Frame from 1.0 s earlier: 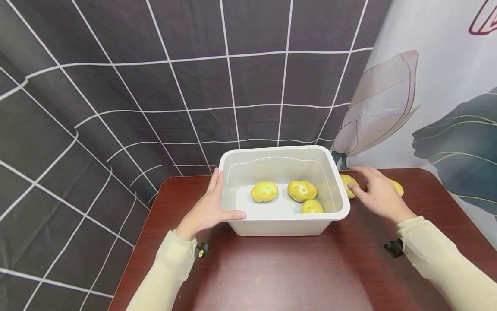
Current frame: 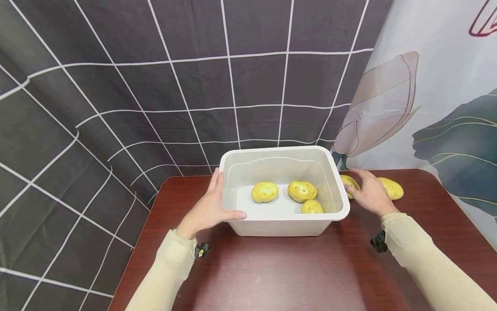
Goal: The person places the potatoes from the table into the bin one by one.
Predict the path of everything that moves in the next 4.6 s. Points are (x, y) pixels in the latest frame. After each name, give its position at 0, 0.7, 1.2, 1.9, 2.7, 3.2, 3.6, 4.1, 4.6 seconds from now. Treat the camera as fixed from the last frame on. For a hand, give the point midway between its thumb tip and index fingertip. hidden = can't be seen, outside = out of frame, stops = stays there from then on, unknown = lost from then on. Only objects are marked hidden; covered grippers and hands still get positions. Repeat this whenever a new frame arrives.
yellow potato: (348, 185) (348, 185) (346, 184) (346, 186) (347, 185) (349, 184) (353, 181) stops
right hand: (353, 177) (346, 180) (344, 180) (345, 182) (346, 185) (349, 183) (355, 179) stops

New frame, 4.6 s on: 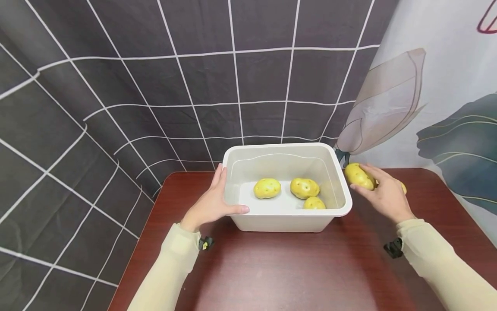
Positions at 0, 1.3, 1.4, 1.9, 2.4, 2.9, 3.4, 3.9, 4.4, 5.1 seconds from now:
yellow potato: (360, 177) (365, 174) (365, 174) (363, 172) (361, 172) (359, 172) (358, 171) (356, 170) (350, 171) (337, 173)
right hand: (361, 174) (365, 173) (365, 172) (363, 171) (361, 171) (360, 172) (359, 172) (357, 171) (351, 172) (338, 175)

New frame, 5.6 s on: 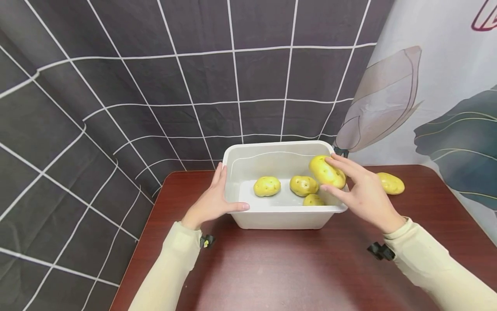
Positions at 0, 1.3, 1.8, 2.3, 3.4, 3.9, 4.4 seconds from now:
yellow potato: (327, 173) (297, 182) (289, 185) (287, 187) (286, 195) stops
right hand: (328, 175) (297, 184) (288, 186) (287, 188) (288, 191) (298, 185) (321, 179)

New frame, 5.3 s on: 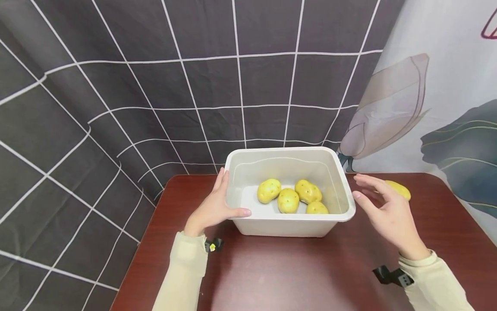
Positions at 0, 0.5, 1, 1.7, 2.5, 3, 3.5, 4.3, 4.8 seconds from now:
right hand: (359, 188) (372, 184) (384, 184) (393, 183) (389, 186) (390, 184) (394, 188) stops

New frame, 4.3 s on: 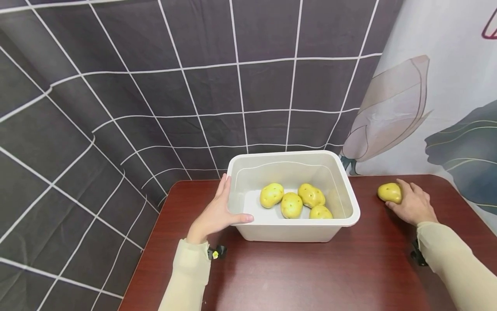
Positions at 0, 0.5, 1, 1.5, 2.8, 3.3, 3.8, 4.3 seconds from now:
yellow potato: (391, 193) (391, 193) (392, 193) (396, 192) (396, 188) (397, 186) (394, 183) (392, 182)
right hand: (399, 191) (401, 192) (402, 193) (406, 192) (403, 186) (403, 185) (401, 182) (399, 181)

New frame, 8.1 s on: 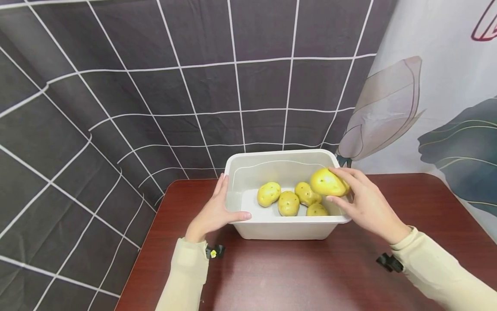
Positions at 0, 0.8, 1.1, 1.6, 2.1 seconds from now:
yellow potato: (329, 183) (323, 186) (322, 187) (320, 191) (320, 196)
right hand: (332, 185) (326, 187) (325, 188) (324, 192) (325, 195)

